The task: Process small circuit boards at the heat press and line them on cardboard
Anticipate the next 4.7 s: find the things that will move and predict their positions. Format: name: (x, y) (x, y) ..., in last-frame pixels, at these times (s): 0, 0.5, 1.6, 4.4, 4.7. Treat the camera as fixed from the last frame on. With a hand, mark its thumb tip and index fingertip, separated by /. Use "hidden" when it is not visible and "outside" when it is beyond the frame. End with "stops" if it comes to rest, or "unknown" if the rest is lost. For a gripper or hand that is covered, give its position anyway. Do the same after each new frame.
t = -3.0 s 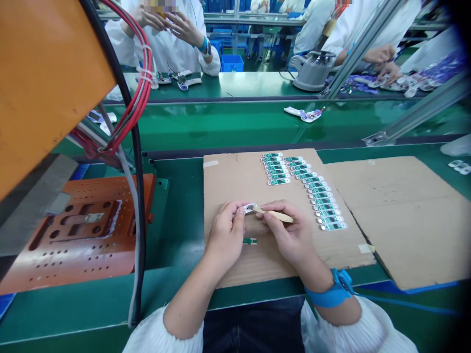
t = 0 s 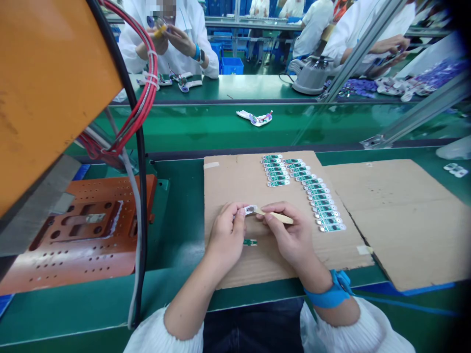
flat wooden stick tool: (274, 216) (274, 216) (252, 211) (216, 81) (216, 81)
white and purple thermometer housing: (255, 119) (255, 119) (255, 119) (332, 119) (331, 210)
right hand: (267, 212)/(263, 214) (268, 213)/(262, 214) (255, 210)/(246, 207) (293, 101)/(292, 122) (288, 147)/(284, 155)

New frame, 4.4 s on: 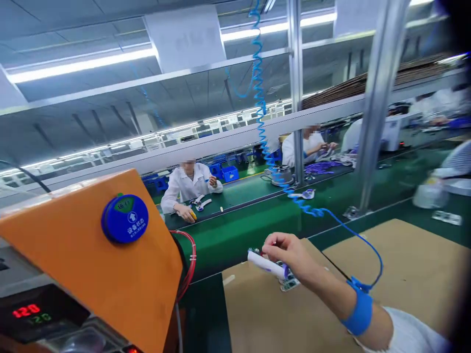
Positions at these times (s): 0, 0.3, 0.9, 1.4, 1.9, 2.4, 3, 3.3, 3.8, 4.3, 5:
white and purple thermometer housing: (271, 267) (295, 325) (242, 275) (244, 278) (241, 273) (243, 284) (243, 284) (244, 283) (228, 271) (225, 271) (235, 258)
right hand: (259, 248)/(265, 254) (265, 275)/(270, 274) (243, 250)/(251, 252) (245, 257)/(255, 262) (241, 269)/(243, 269) (241, 276)/(238, 281) (241, 275)/(242, 282) (242, 275)/(243, 284) (242, 274)/(240, 277) (247, 276)/(239, 274) (256, 269)/(250, 268)

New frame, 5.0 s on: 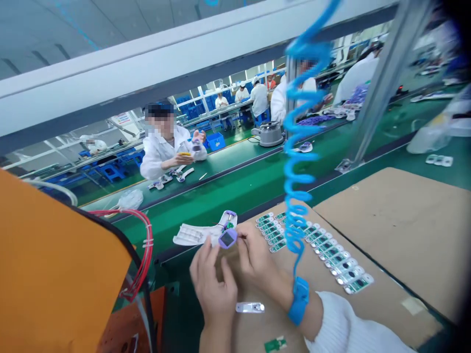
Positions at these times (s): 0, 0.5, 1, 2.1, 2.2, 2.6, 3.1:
white oblong plastic button panel: (250, 308) (250, 308) (250, 308) (250, 308) (250, 308) (252, 309) (261, 310)
white and purple thermometer housing: (211, 232) (225, 241) (227, 226) (161, 262) stops
left hand: (222, 258)/(219, 242) (213, 256)/(210, 243) (216, 242)/(216, 237) outside/(271, 346) outside/(275, 347) (243, 324)/(252, 314) (252, 313)/(257, 299)
right hand: (240, 239)/(232, 240) (238, 259)/(227, 262) (243, 243)/(236, 232) (250, 215)/(248, 217) (265, 243)/(261, 246) (262, 315)/(257, 308) (271, 311)/(266, 309)

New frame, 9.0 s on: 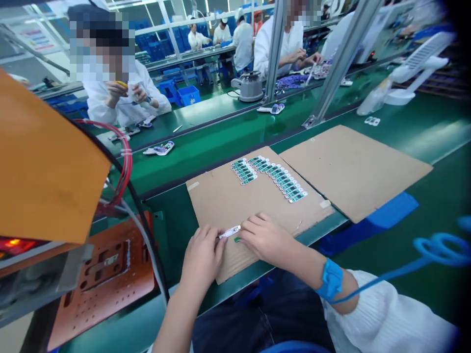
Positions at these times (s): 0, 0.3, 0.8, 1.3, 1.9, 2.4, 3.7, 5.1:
white oblong plastic button panel: (230, 232) (232, 241) (226, 244) (224, 244) (226, 244) (228, 244) (237, 240) (238, 240)
small green circuit board: (238, 240) (239, 227) (223, 230) (224, 229) (224, 229) (224, 229) (238, 226) (238, 226)
left hand: (223, 236)/(224, 237) (225, 245)/(227, 246) (225, 245)/(225, 247) (225, 245)/(226, 245) (225, 245)/(226, 246) (225, 245)/(226, 246) (227, 236)/(227, 243) (227, 250)/(233, 240)
right hand: (241, 240)/(242, 240) (247, 228)/(239, 232) (229, 238)/(232, 237) (229, 239)/(233, 236) (227, 239)/(231, 235) (227, 238)/(231, 234) (238, 240)/(238, 238) (238, 240)/(238, 239)

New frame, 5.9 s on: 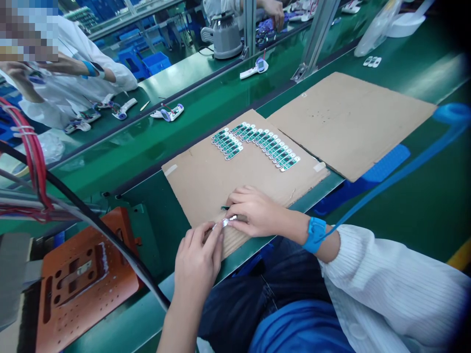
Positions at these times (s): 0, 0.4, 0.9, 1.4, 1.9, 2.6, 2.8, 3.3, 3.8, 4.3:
white oblong plastic button panel: (227, 222) (227, 222) (222, 225) (222, 224) (220, 225) (221, 224) (222, 225) (222, 225) (221, 226) (217, 228)
small green circuit board: (224, 208) (224, 208) (225, 203) (224, 202) (223, 212) hidden hidden hidden hidden (218, 232)
left hand: (218, 237)/(223, 222) (218, 237)/(221, 222) (216, 235)/(212, 219) (215, 232)/(213, 219) (214, 233)/(213, 222) (214, 233)/(213, 221) (214, 233)/(213, 222) (214, 233)/(213, 222) (214, 233)/(213, 223) (214, 238)/(212, 229)
right hand: (228, 222)/(228, 220) (228, 222)/(228, 220) (230, 217)/(225, 216) (234, 203)/(223, 201) (231, 208)/(231, 212) (236, 214)/(235, 219) (236, 214)/(234, 219) (236, 214)/(234, 219) (236, 214)/(234, 219) (225, 227)/(219, 228)

